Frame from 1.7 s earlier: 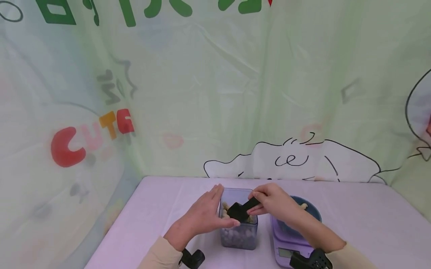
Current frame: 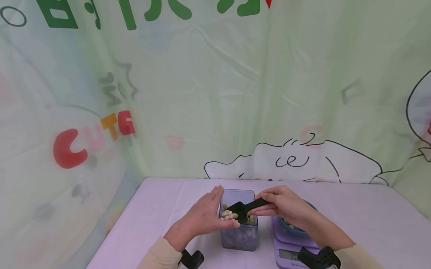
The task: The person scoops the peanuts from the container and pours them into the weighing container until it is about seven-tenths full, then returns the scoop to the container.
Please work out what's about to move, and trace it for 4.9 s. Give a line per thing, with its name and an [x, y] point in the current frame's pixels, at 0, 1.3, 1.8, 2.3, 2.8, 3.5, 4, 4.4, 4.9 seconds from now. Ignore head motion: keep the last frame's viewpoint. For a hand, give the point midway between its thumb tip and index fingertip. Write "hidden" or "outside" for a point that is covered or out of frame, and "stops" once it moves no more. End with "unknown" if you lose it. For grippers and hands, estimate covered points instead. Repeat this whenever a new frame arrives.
black plastic scoop: [243, 209] [251, 200] [259, 197] [273, 195] [289, 195] [314, 198] [326, 200] [328, 203] [325, 208]
scoopful of peanuts: [230, 215] [234, 205] [242, 200] [255, 197] [269, 195] [293, 197] [304, 198] [305, 202] [303, 209]
right hand: [266, 197] [279, 191] [289, 186] [304, 186] [322, 187] [351, 193] [364, 196] [366, 199] [356, 203]

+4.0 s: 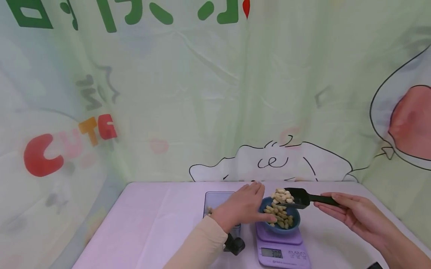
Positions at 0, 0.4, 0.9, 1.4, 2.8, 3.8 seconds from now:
black plastic scoop: [303, 197] [305, 200] [302, 205] [300, 203] [302, 194] [278, 188]
scoopful of peanuts: [283, 197] [284, 200] [283, 206] [278, 210] [278, 214] [278, 214]
left hand: [279, 202] [281, 212] [279, 213] [279, 214] [278, 203] [244, 189]
right hand: [335, 192] [337, 195] [329, 199] [330, 195] [331, 188] [309, 179]

